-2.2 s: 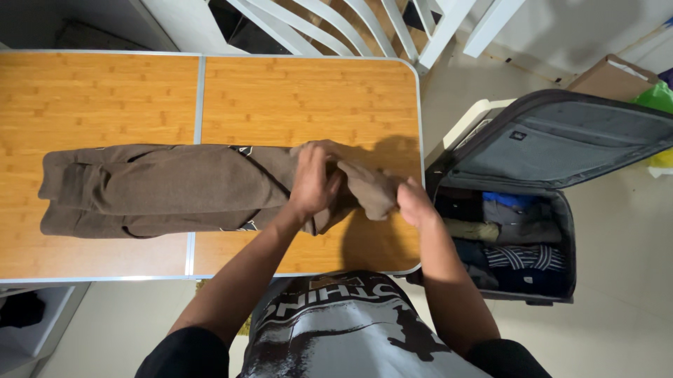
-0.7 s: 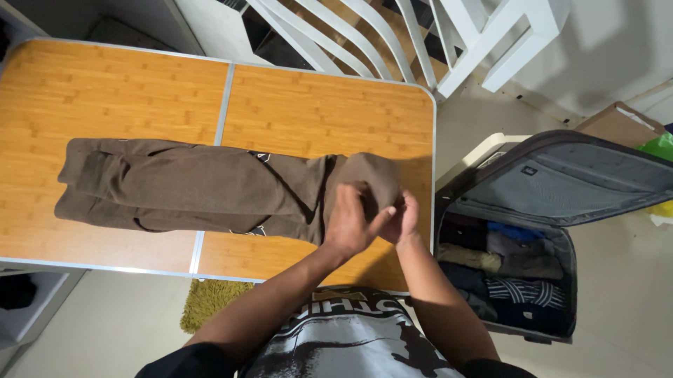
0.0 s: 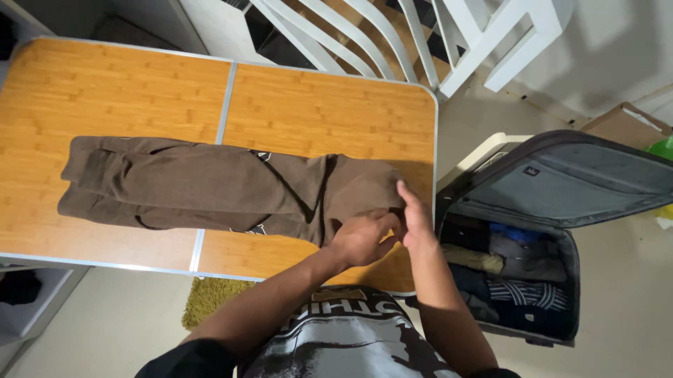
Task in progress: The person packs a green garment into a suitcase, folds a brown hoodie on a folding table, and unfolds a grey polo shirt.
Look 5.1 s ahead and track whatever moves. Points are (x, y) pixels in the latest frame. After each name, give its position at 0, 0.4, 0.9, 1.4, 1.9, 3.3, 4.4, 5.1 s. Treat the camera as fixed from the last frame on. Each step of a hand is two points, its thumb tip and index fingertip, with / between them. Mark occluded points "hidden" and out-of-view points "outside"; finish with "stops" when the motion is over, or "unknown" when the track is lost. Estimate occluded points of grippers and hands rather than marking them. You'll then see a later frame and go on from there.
brown zip hoodie: (229, 190) (234, 192) (229, 197) (228, 193) (230, 192) (227, 193) (207, 191) (199, 190)
left hand: (393, 244)/(393, 234) (363, 231)/(342, 206) (359, 191)/(350, 187) (365, 192)/(360, 184) (363, 188)/(350, 180) (340, 195)/(331, 180) (279, 174)/(258, 175) (233, 194)/(231, 166)
right hand: (401, 182)/(385, 180) (418, 172)/(398, 165) (401, 183)/(391, 170) (404, 177)/(367, 180) (429, 173)/(426, 164) (379, 221)/(384, 207) (300, 231)/(285, 204) (323, 194)/(331, 180)

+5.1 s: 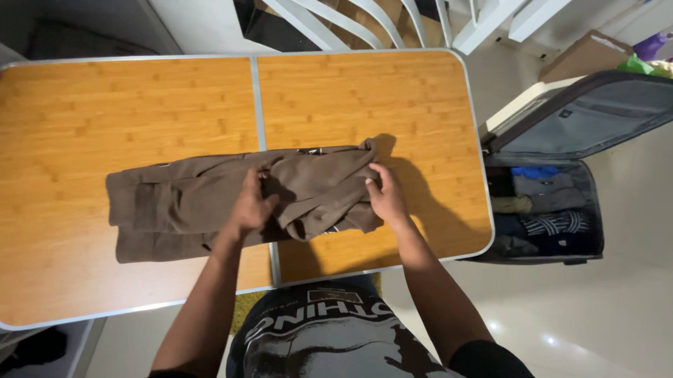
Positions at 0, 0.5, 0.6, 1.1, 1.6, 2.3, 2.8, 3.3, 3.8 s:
brown zip hoodie: (242, 200) (241, 199) (241, 201) (242, 198) (246, 198) (271, 199) (277, 196) (285, 191) (289, 188)
left hand: (278, 197)/(267, 168) (269, 191)/(266, 178) (261, 186)/(259, 176) (280, 170)/(283, 178) (300, 167)/(294, 172) (399, 189)/(403, 194) (410, 172)/(422, 174) (387, 177)/(380, 166) (379, 193)/(377, 180)
right hand: (368, 179)/(372, 164) (367, 195)/(376, 180) (356, 198)/(363, 184) (321, 214)/(327, 195) (356, 193)/(356, 177) (408, 193)/(408, 183) (444, 166)/(452, 157) (459, 163)/(447, 167) (461, 155)/(463, 150)

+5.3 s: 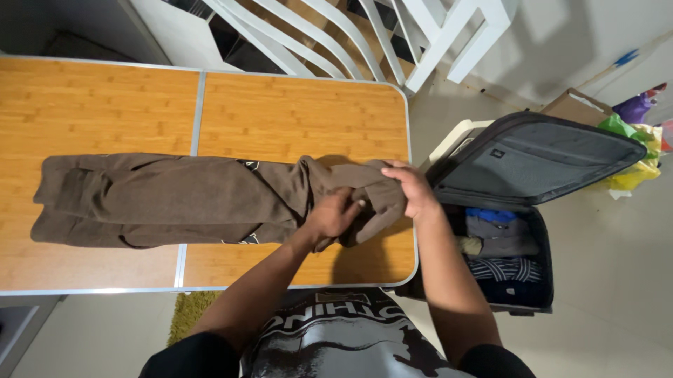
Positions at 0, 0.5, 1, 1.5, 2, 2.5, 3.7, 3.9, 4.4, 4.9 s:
brown zip hoodie: (219, 201) (214, 203) (216, 203) (218, 200) (218, 201) (219, 202) (213, 202) (186, 208) (174, 199) (173, 200)
left hand: (364, 203)/(356, 192) (367, 187)/(345, 176) (349, 200)/(346, 184) (337, 212)/(328, 176) (336, 226)/(333, 192) (336, 230)/(334, 191) (311, 196)/(300, 170) (298, 209)/(291, 163) (205, 201)/(213, 180) (245, 212)/(231, 181)
right hand: (387, 172)/(374, 165) (373, 189)/(377, 161) (396, 192)/(388, 177) (393, 190)/(394, 180) (379, 203)/(385, 181) (372, 218)/(377, 192) (386, 182)/(388, 173) (313, 183)/(314, 171) (282, 208)/(288, 192) (288, 224)/(299, 204)

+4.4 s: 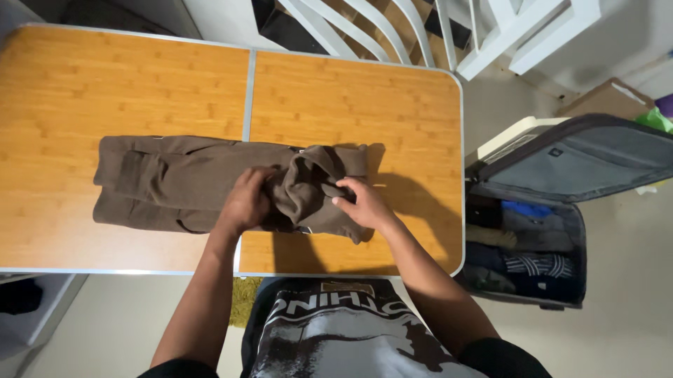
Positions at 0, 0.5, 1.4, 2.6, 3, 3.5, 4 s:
left hand: (261, 189)/(269, 169) (300, 202)/(286, 170) (284, 181)/(280, 182) (316, 202)/(312, 163) (304, 207)/(299, 164) (301, 205)/(290, 158) (155, 179)/(95, 170)
right hand: (334, 200)/(339, 183) (339, 216)/(349, 196) (325, 200)/(328, 171) (326, 201)/(323, 164) (312, 198)/(323, 164) (285, 190)/(293, 161) (267, 203)/(278, 168)

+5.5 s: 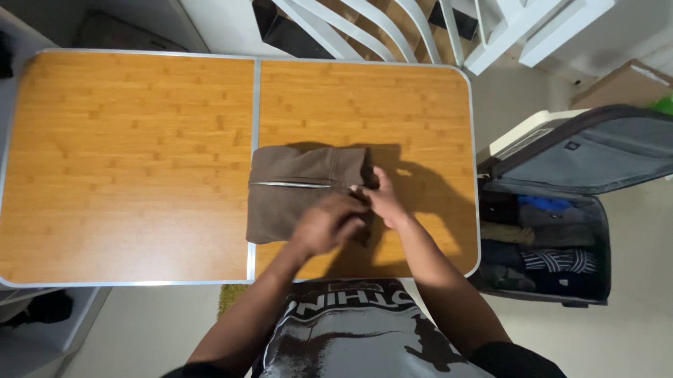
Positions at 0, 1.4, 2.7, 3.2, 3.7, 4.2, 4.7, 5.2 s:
brown zip hoodie: (309, 193) (348, 204) (342, 191) (340, 189) (342, 185) (344, 182) (351, 196) (355, 200)
left hand: (359, 226)/(363, 208) (341, 220)/(309, 193) (328, 194)/(301, 176) (340, 195)/(319, 163) (340, 256)/(338, 219) (340, 245)/(348, 223) (342, 247)/(342, 228) (347, 241)/(344, 228)
right hand: (353, 185)/(366, 166) (333, 189)/(343, 153) (369, 168)/(380, 150) (340, 183)/(345, 155) (377, 248)/(368, 214) (373, 240)/(362, 216) (376, 237)/(366, 222) (377, 251)/(371, 228)

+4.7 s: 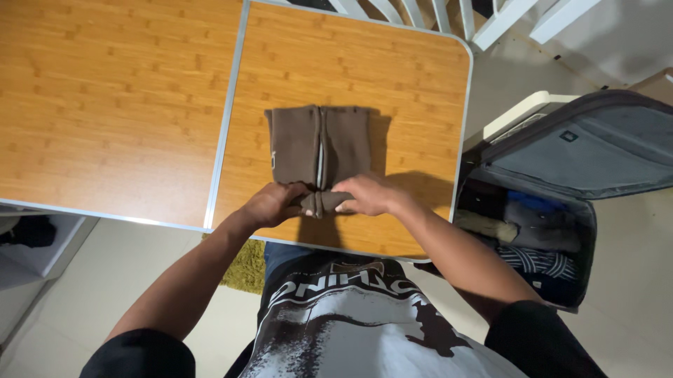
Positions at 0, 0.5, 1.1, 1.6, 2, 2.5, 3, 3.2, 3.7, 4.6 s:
brown zip hoodie: (321, 162) (325, 166) (324, 164) (324, 153) (323, 145) (322, 140) (326, 146) (330, 160) (330, 161) (320, 159)
left hand: (304, 212)/(308, 193) (311, 207)/(312, 194) (314, 216)/(309, 185) (321, 195)/(315, 157) (317, 194)/(308, 152) (316, 185)/(305, 139) (321, 195)/(313, 130) (320, 202)/(312, 144) (320, 191)/(318, 161) (328, 179)/(309, 186)
right hand: (341, 207)/(334, 190) (338, 221)/(338, 197) (336, 215)/(327, 177) (335, 202)/(326, 161) (327, 197)/(321, 146) (327, 185)/(323, 132) (336, 175)/(325, 121) (339, 185)/(331, 161) (330, 201)/(326, 130) (325, 172)/(345, 125)

